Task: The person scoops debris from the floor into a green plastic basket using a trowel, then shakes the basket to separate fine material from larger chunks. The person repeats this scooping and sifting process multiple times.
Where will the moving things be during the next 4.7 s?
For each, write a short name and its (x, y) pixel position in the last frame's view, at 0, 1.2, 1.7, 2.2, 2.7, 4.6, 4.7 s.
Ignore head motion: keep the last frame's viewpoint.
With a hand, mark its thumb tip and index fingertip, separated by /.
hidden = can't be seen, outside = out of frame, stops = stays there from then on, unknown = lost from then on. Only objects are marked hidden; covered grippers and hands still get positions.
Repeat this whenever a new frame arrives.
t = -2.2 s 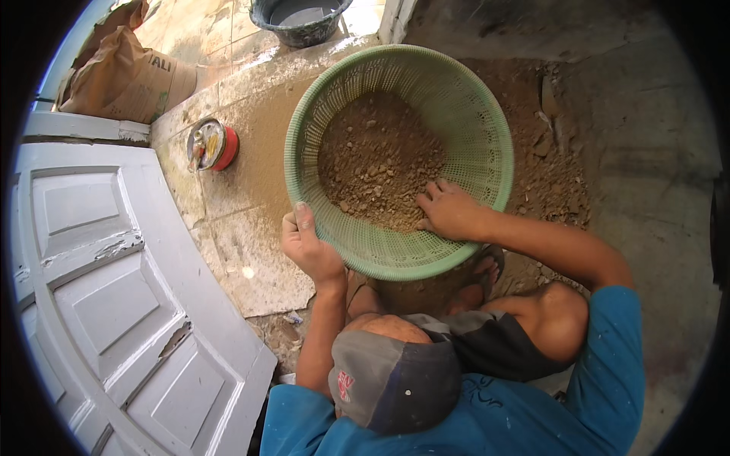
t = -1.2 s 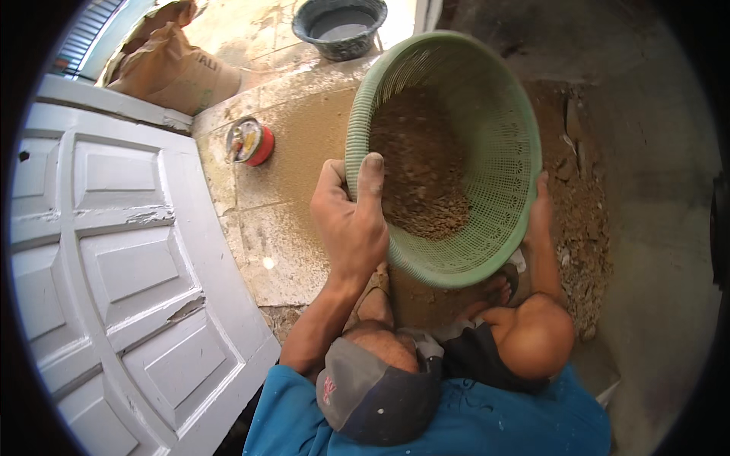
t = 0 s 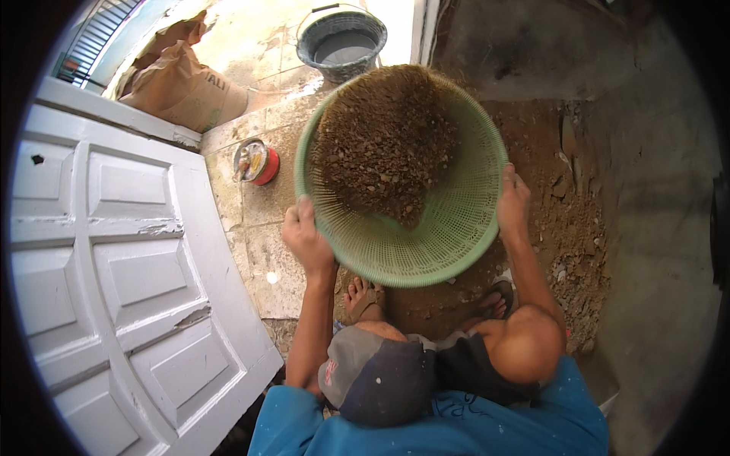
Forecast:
green plastic basket: (401, 180) (414, 105) (418, 105) (436, 139) (595, 199) (556, 244) (556, 244)
left hand: (300, 196)/(312, 219) (357, 153)/(381, 145) (378, 153)/(385, 137) (366, 151)/(372, 144) (390, 177)/(373, 153) (358, 187)/(356, 182) (369, 182)/(366, 177)
right hand: (512, 169)/(493, 176) (496, 151)/(528, 138) (512, 175)/(556, 170) (611, 219)/(637, 226) (638, 268)/(640, 269) (473, 258)/(465, 263) (485, 265)/(476, 269)

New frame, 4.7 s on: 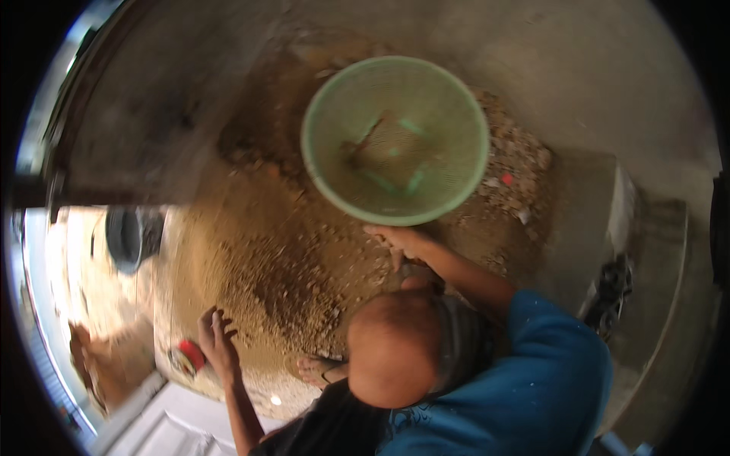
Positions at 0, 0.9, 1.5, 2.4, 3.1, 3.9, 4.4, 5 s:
green plastic basket: (395, 140) (263, 128) (166, 294) (154, 286) (155, 288) (161, 288) stops
metal trowel: (319, 55) (319, 55) (319, 55) (257, 151) (432, 109) (386, 125) (403, 137) (422, 156)
left hand: (216, 315)/(217, 308) (154, 242)/(153, 231) (134, 390)/(138, 388) (113, 359)/(119, 359) (116, 360)/(120, 359) (110, 348)/(113, 343) (106, 347)/(111, 347) (103, 340)/(108, 341)
right hand: (365, 233)/(366, 239) (383, 193)/(374, 185) (343, 74)/(351, 59) (289, 158)/(293, 166) (423, 127)/(427, 134) (411, 145)/(420, 150) (437, 161)/(442, 161) (450, 196)/(454, 195)

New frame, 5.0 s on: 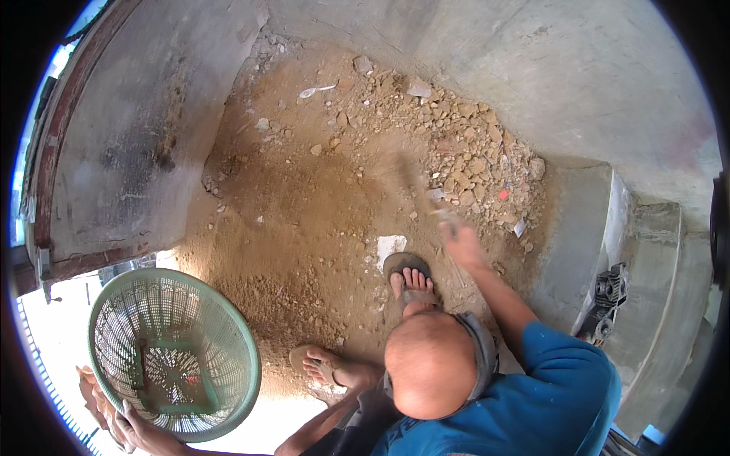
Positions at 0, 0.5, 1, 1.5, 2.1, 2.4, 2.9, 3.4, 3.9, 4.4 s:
green plastic basket: (173, 355) (172, 350) (187, 319) (190, 273) (193, 267) (191, 266) (190, 243) (249, 240) (250, 229) (245, 231)
metal trowel: (415, 185) (362, 123) (353, 120) (458, 132) (427, 161) (429, 141) (434, 115) (360, 75) (326, 125) (383, 96)
left hand: (120, 399)/(123, 397) (115, 400)/(115, 395) (116, 370)/(119, 368) (116, 292)/(123, 295) (120, 252)/(124, 250) (122, 237)/(131, 244) (115, 254)/(124, 252) (168, 251)/(182, 263) (160, 224)/(176, 234) (162, 227)/(176, 239)
right hand: (445, 222)/(448, 218) (384, 146)/(392, 150) (364, 127)/(367, 131) (449, 151)/(450, 155) (443, 184)/(448, 189) (425, 168)/(430, 170) (428, 133)/(431, 140) (369, 113)/(376, 105) (365, 136)/(367, 127) (403, 138)/(405, 125)

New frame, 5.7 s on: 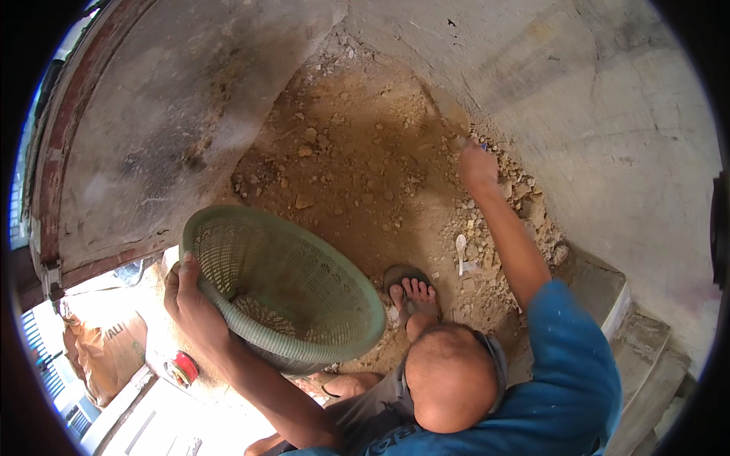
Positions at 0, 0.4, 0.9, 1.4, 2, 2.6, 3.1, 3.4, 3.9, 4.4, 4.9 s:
green plastic basket: (282, 290) (282, 291) (281, 291) (281, 292) (279, 289) (279, 285) (283, 285) (289, 282) (233, 364) (265, 323) (259, 310)
metal trowel: (454, 119) (436, 135) (463, 131) (419, 135) (424, 132) (401, 146) (384, 178) (345, 176) (417, 217) (338, 188) (393, 85)
left hand: (182, 257)/(199, 266) (187, 258)/(204, 271) (184, 257)/(202, 271) (184, 256)/(202, 276) (185, 253)/(202, 266) (186, 250)/(204, 265) (190, 243)/(198, 251) (196, 247)/(201, 254) (172, 426)/(174, 410) (186, 336)/(207, 344) (183, 306)/(203, 317)
right hand: (464, 163)/(473, 154) (452, 173)/(454, 169) (471, 168)/(475, 159) (435, 162)/(438, 158) (434, 163)/(440, 161) (410, 187)/(415, 176) (402, 213)/(404, 201) (361, 211)/(364, 201) (411, 261)/(417, 248) (344, 218)/(348, 214) (399, 124)/(404, 122)

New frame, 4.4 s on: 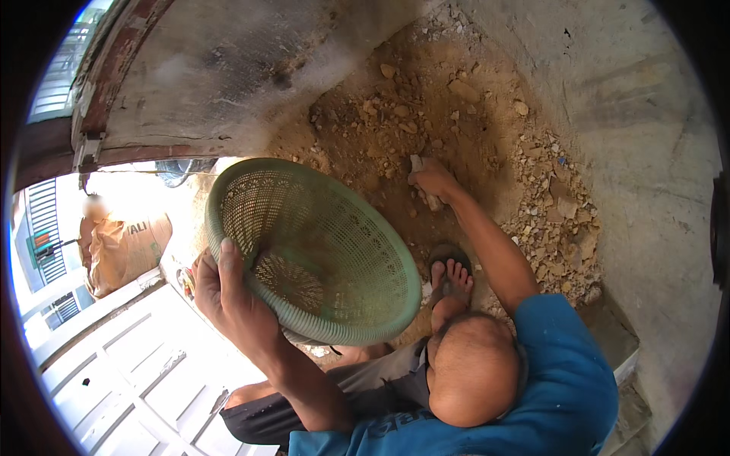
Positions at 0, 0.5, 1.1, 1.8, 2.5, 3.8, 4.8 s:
metal trowel: (414, 150) (493, 71) (411, 133) (425, 145) (445, 76) (447, 68) (354, 169)
left hand: (221, 241)/(241, 257) (229, 210)/(246, 228) (209, 238)/(226, 249) (213, 240)/(230, 246) (211, 228)/(230, 254) (209, 234)/(225, 238) (216, 227)/(236, 240)
right hand: (411, 180)/(415, 179) (490, 110)/(494, 110) (431, 176)/(436, 166) (428, 182)/(432, 176) (461, 125)/(462, 118) (452, 103)/(454, 103) (396, 206)/(390, 192)

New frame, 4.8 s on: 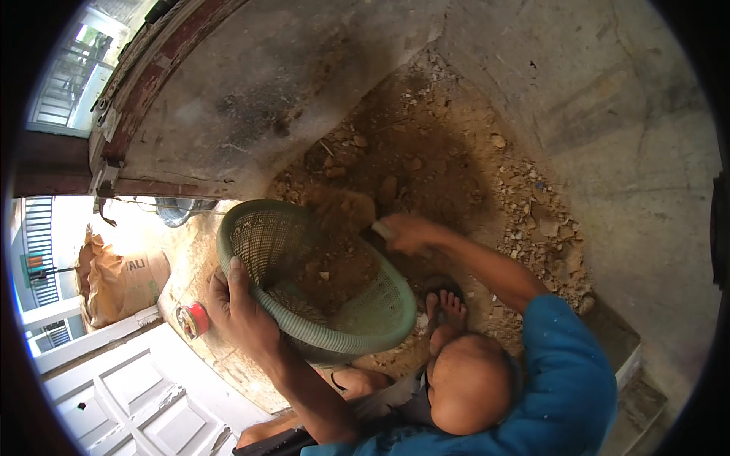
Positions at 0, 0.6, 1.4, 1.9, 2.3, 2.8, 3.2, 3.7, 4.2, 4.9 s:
green plastic basket: (316, 283) (315, 282) (316, 278) (310, 277) (310, 284) (299, 293) (294, 296) (284, 306) (300, 297) (316, 287)
metal trowel: (349, 211) (404, 184) (365, 230) stops
short wooden stick: hidden hidden hidden (376, 140) (336, 118) (254, 155) (375, 151) (245, 115) (434, 146) (555, 251)
left hand: (230, 261)/(248, 273) (233, 264)/(248, 270) (233, 268)/(247, 275) (238, 275)/(252, 284) (246, 268)/(257, 292) (252, 265)/(255, 294) (252, 264)/(254, 294) (256, 262)/(256, 294) (240, 272)/(247, 281) (233, 273)/(250, 280)
right hand: (389, 244)/(382, 231) (416, 213)/(417, 205) (397, 196)/(398, 187) (404, 163)/(406, 159) (408, 133)/(399, 118) (381, 128)/(371, 110) (424, 97)/(411, 106) (362, 99)/(364, 91) (460, 159)/(463, 148) (408, 226)/(405, 208)

